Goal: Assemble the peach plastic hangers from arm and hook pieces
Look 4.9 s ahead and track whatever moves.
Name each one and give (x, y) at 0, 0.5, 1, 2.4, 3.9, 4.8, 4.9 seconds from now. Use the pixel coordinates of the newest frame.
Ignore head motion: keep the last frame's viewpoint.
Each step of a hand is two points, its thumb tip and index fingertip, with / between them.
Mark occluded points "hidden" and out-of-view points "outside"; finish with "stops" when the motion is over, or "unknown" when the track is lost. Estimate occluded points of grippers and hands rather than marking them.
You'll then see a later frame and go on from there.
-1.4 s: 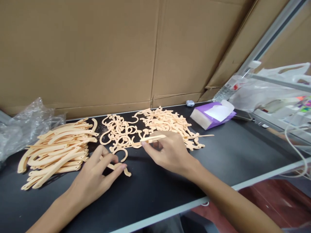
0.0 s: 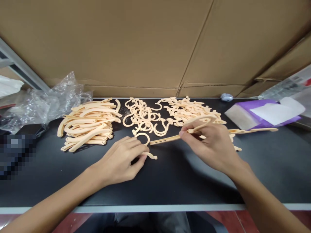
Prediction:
peach folding hanger with hook: (192, 131) (192, 134) (190, 135) (187, 136) (185, 135) (189, 131) (189, 131)
short curved peach hanger arm extension: (147, 154) (143, 148) (143, 147) (144, 154) (144, 155) (123, 138) (120, 136)
left hand: (146, 155)/(150, 156) (143, 149)/(145, 150) (144, 148)/(148, 148) (141, 153)/(147, 159) (140, 152)/(147, 156) (142, 152)/(149, 149) (144, 153)/(150, 150)
right hand: (183, 132)/(185, 141) (181, 134)/(199, 149) (180, 134)/(191, 148) (176, 136)/(176, 143) (174, 135)/(180, 148) (177, 131)/(180, 141) (177, 130)/(179, 141)

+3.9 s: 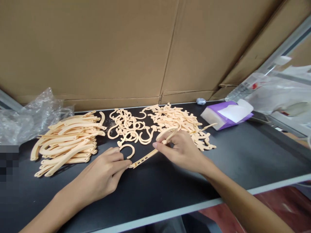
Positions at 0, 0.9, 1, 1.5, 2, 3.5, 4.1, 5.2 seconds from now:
peach folding hanger with hook: (165, 142) (168, 137) (168, 137) (133, 106) (141, 115) (150, 121) (143, 129) (154, 119)
short curved peach hanger arm extension: (130, 166) (106, 153) (102, 151) (86, 142) (95, 146) (95, 121) (106, 142) (110, 151)
left hand: (125, 164)/(133, 168) (126, 164)/(134, 160) (128, 165)/(134, 160) (98, 138)/(99, 137) (106, 143)/(106, 143) (106, 137)/(95, 122) (115, 144)/(116, 150) (117, 152)/(118, 154)
right hand: (155, 142)/(162, 154) (156, 139)/(161, 148) (156, 138)/(160, 148) (165, 128)/(166, 137) (185, 107)/(182, 106) (157, 135)/(166, 143) (154, 141)/(159, 148) (162, 128)/(164, 131)

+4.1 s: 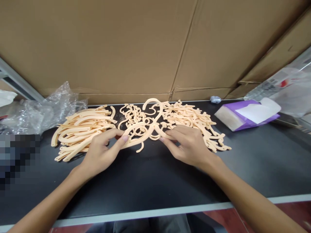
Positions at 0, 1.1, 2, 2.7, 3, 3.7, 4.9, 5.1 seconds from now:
peach folding hanger with hook: (155, 124) (165, 115) (173, 132) (177, 141) (176, 142) (179, 144) (178, 142) (178, 141)
short curved peach hanger arm extension: (118, 134) (121, 143) (138, 152) (141, 155) (141, 156) (136, 157) (140, 157) (140, 157)
left hand: (127, 136)/(126, 142) (127, 144)/(128, 147) (137, 154)/(137, 158) (137, 156)/(135, 163) stops
right hand: (165, 137)/(170, 144) (174, 125)/(175, 127) (146, 152)/(147, 151) (144, 156)/(147, 159) stops

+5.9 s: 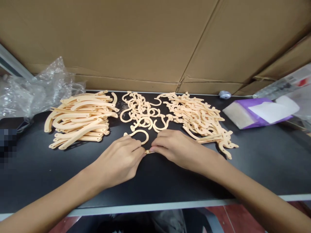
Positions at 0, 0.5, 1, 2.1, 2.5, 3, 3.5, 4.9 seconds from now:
peach folding hanger with hook: (195, 140) (193, 142) (194, 143) (201, 143) (201, 143) (193, 144) (198, 151) (193, 147)
short curved peach hanger arm extension: (146, 152) (146, 151) (145, 152) (146, 151) (146, 151) (146, 150) (145, 148) (142, 141)
left hand: (143, 152)/(138, 160) (144, 151)/(140, 161) (142, 153)/(138, 163) (141, 152)/(141, 158) (140, 153)/(140, 160) (143, 152)/(138, 160) (141, 153)/(138, 160) (138, 143)/(141, 145)
right hand: (153, 149)/(153, 152) (153, 148)/(156, 152) (152, 149)/(157, 152) (149, 151)/(154, 152) (150, 148)/(155, 152) (154, 150)/(156, 156) (152, 148)/(154, 153) (149, 139)/(150, 144)

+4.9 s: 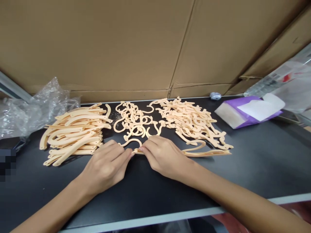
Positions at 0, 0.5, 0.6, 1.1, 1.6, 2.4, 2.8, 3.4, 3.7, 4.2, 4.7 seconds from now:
short curved peach hanger arm extension: (135, 151) (135, 152) (135, 153) (135, 153) (136, 152) (132, 149) (134, 152) (129, 149) (131, 154) (131, 157) (133, 159)
left hand: (130, 153)/(133, 155) (131, 155)/(135, 155) (130, 155)/(135, 156) (128, 156)/(135, 155) (130, 155)/(136, 153) (129, 151)/(129, 156) (130, 155)/(134, 156) (131, 150)/(132, 155) (132, 156)/(136, 157) (131, 158)/(135, 159) (134, 159)/(139, 159)
right hand: (142, 148)/(144, 152) (143, 149)/(145, 154) (144, 150)/(145, 155) (144, 155)/(146, 158) (148, 153)/(148, 157) (148, 151)/(150, 156) (146, 154)/(149, 159) (147, 155)/(148, 158) (148, 155)/(149, 159) (149, 156)/(151, 161) (150, 157)/(151, 162)

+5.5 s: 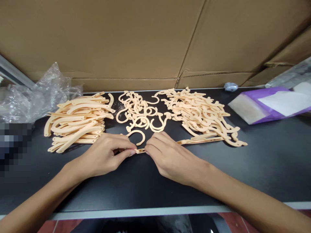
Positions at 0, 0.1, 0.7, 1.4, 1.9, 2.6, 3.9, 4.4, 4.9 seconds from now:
peach folding hanger with hook: (185, 142) (184, 142) (183, 141) (191, 137) (192, 135) (178, 105) (161, 121) (142, 153) (139, 156)
short curved peach hanger arm extension: (134, 151) (134, 151) (138, 150) (138, 145) (136, 144) (125, 130) (112, 129) (123, 122) (125, 120)
left hand: (134, 149)/(138, 154) (134, 149)/(138, 154) (135, 150)/(138, 152) (134, 149)/(138, 145) (132, 145)/(135, 144) (123, 134)/(125, 131) (120, 130)/(121, 120) (119, 129)/(118, 106) (119, 139)/(131, 142)
right hand: (155, 151)/(150, 156) (154, 151)/(149, 156) (151, 151)/(147, 154) (154, 146)/(149, 148) (149, 149)/(150, 156) (183, 96)/(175, 111) (161, 111)/(160, 127) (140, 146)/(145, 155) (139, 147)/(144, 158)

